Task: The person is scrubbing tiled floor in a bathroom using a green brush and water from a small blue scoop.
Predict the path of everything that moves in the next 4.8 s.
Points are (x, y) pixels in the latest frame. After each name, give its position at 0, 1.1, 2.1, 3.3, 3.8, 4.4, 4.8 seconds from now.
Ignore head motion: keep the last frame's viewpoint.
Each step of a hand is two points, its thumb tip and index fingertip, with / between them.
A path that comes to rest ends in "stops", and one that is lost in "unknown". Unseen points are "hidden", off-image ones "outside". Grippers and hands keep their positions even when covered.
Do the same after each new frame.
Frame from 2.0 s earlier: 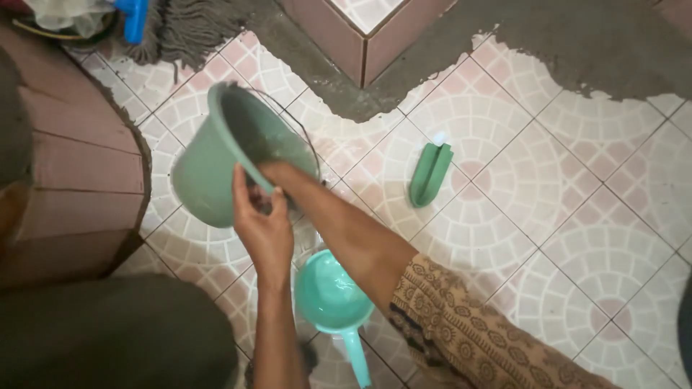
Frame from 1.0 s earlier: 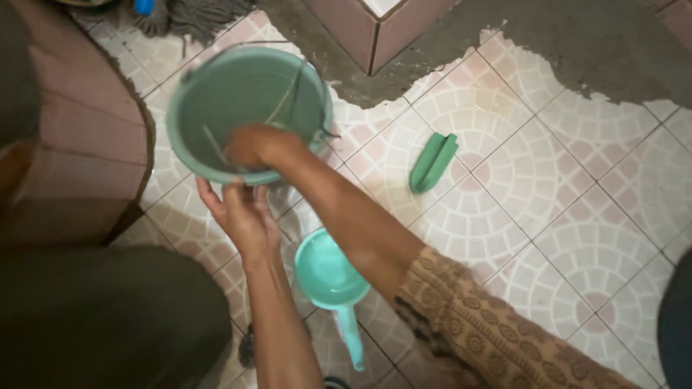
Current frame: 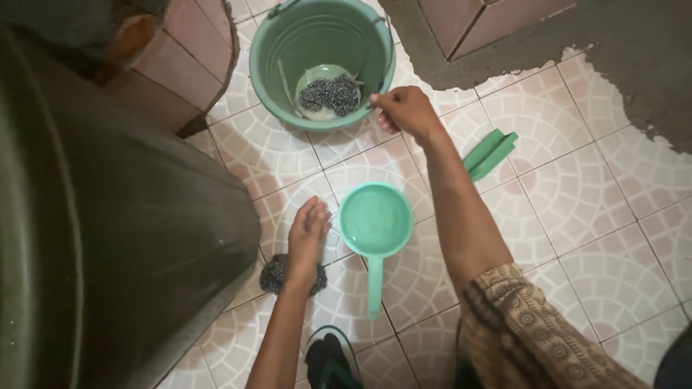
turquoise water scoop: (375, 221) (375, 221) (375, 221) (375, 221) (375, 221) (363, 226) (358, 224)
green scrub brush: (489, 155) (489, 155) (489, 155) (489, 155) (489, 155) (442, 214) (460, 204)
steel wool scourer: (290, 277) (290, 277) (290, 277) (299, 193) (277, 100) stops
left hand: (320, 212)/(315, 198) (351, 60)/(306, 16) (297, 127)/(283, 106) (289, 215)/(282, 187) (362, 268)/(362, 269) (372, 266)/(375, 269) (371, 263)/(377, 269)
right hand: (375, 99)/(381, 107) outside (288, 149)/(271, 124) (357, 215)/(343, 199) (495, 150)/(494, 137) (447, 226)/(460, 208) (464, 219)/(472, 203)

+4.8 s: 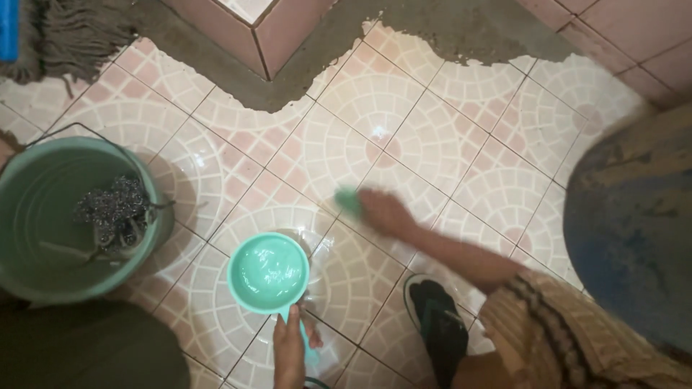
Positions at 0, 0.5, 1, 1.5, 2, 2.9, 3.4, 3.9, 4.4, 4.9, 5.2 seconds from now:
turquoise water scoop: (268, 274) (269, 275) (274, 262) (298, 236) (301, 234) (355, 198) (362, 162) (420, 146) (443, 156) (441, 165) (451, 150)
green scrub brush: (350, 202) (356, 186) (491, 184) (373, 126) (477, 142) (495, 115) (543, 164) (484, 194) (598, 307) (549, 278) (507, 191)
left hand: (295, 305)/(306, 305) (293, 303)/(308, 306) (312, 295)/(310, 302) (332, 270)/(330, 278) (334, 269)/(332, 277) (381, 233)/(380, 239) (384, 201)/(380, 209) (433, 183)/(427, 187) (448, 191)/(445, 193) (447, 196)/(441, 199) (447, 184)/(440, 187)
right hand: (358, 214)/(357, 196) (362, 200)/(366, 185) (485, 201)/(502, 193) (376, 145)/(390, 129) (466, 156)/(480, 147) (489, 126)/(512, 118) (530, 168)/(553, 164) (485, 209)/(501, 192) (574, 294)/(590, 308) (528, 267)/(539, 276) (498, 202)/(522, 201)

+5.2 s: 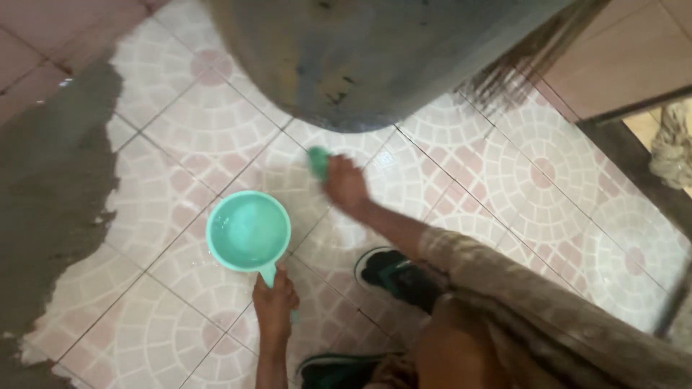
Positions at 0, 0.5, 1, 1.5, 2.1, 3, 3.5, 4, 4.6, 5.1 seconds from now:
turquoise water scoop: (249, 232) (224, 223) (225, 223) (229, 251) (234, 269) (218, 241) (223, 229) (213, 235) (229, 279) (247, 276)
green scrub brush: (319, 164) (399, 165) (245, 101) (158, 88) (255, 9) (213, 99) (236, 13) (133, 170) (111, 214) (200, 27)
left hand: (283, 267)/(283, 273) (257, 261)/(258, 266) (255, 256)/(258, 260) (263, 277)/(266, 282) (274, 288)/(274, 289) (259, 261)/(260, 264) (260, 251)/(263, 255) (252, 257)/(255, 258) (275, 292)/(273, 295) (288, 294)/(284, 295)
right hand: (327, 184)/(335, 161) (383, 180)/(408, 162) (256, 112)/(264, 96) (162, 114)/(166, 87) (247, 35)/(255, 18) (230, 111)/(229, 95) (237, 40)/(250, 17) (160, 150)/(140, 124) (145, 227)/(114, 204) (204, 48)/(211, 28)

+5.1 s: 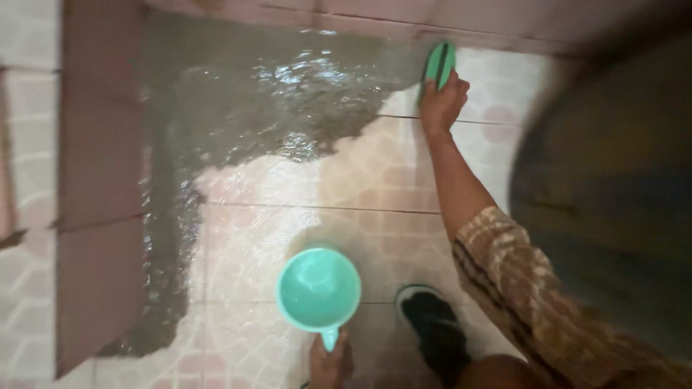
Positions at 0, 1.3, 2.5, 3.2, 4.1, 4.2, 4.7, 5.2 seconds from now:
turquoise water scoop: (319, 291) (333, 290) (324, 309) (300, 328) (279, 360) (278, 360) (284, 381) (282, 367)
green scrub brush: (439, 66) (229, 153) (283, 46) (222, 137) (390, 139) (329, 173) (243, 237) (308, 198)
left hand: (344, 336)/(339, 332) (358, 334)/(356, 329) (341, 357)/(338, 341) (327, 372)/(327, 364) outside outside outside outside
right hand: (427, 84)/(446, 72) (255, 162)/(247, 142) (279, 62)/(286, 50) (248, 155)/(243, 141) (388, 154)/(400, 145) (338, 186)/(346, 176) (289, 240)/(285, 231) (318, 213)/(328, 196)

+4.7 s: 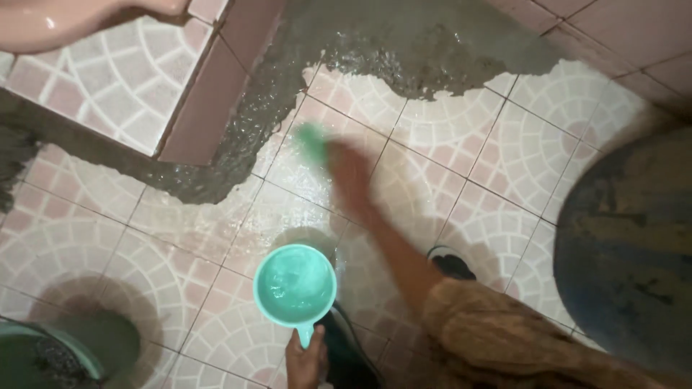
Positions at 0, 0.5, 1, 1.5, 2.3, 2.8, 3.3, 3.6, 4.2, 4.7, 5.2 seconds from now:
turquoise water scoop: (295, 286) (299, 272) (299, 234) (289, 227) (249, 262) (247, 277) (243, 277) (243, 274) (272, 251) (313, 151) (345, 90)
green scrub brush: (311, 145) (386, 133) (443, 93) (278, 153) (240, 163) (298, 106) (427, 97) (269, 160) (417, 59) (475, 41) outside
left hand: (322, 327)/(319, 326) (325, 313)/(323, 314) (323, 276)/(324, 275) (317, 269)/(317, 271) (287, 270)/(281, 260) (288, 288)/(281, 280) (285, 283)/(280, 277) (286, 281)/(279, 274) (311, 267)/(304, 255) (342, 183)/(339, 171) (371, 123)/(368, 115)
right hand: (349, 166)/(348, 157) (389, 149)/(404, 139) (436, 116)/(448, 112) (299, 161)/(298, 141) (256, 167)/(251, 148) (309, 122)/(317, 109) (406, 115)/(418, 107) (281, 174)/(284, 156) (417, 72)/(430, 66) (468, 52)/(480, 43) (442, 3)/outside

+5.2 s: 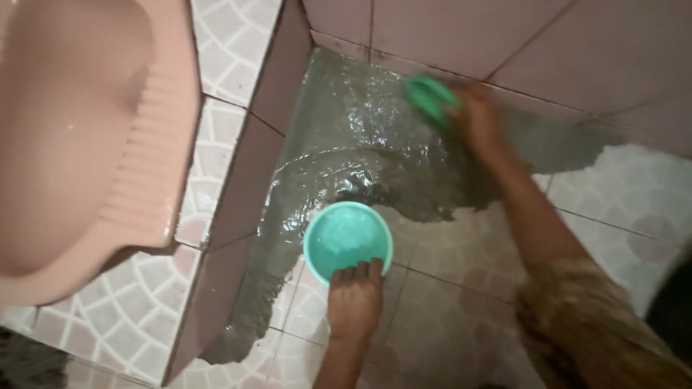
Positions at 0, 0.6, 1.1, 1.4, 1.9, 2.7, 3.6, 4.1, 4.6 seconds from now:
green scrub brush: (434, 100) (437, 106) (408, 112) (331, 74) (320, 77) (313, 110) (314, 72) (329, 93) (449, 107)
right hand: (446, 110)/(450, 98) (435, 104)/(437, 94) (413, 118)/(411, 100) (355, 86)/(349, 72) (342, 91)/(336, 73) (320, 134)/(324, 105) (316, 97)/(330, 68) (329, 113)/(337, 84) (441, 127)/(463, 109)

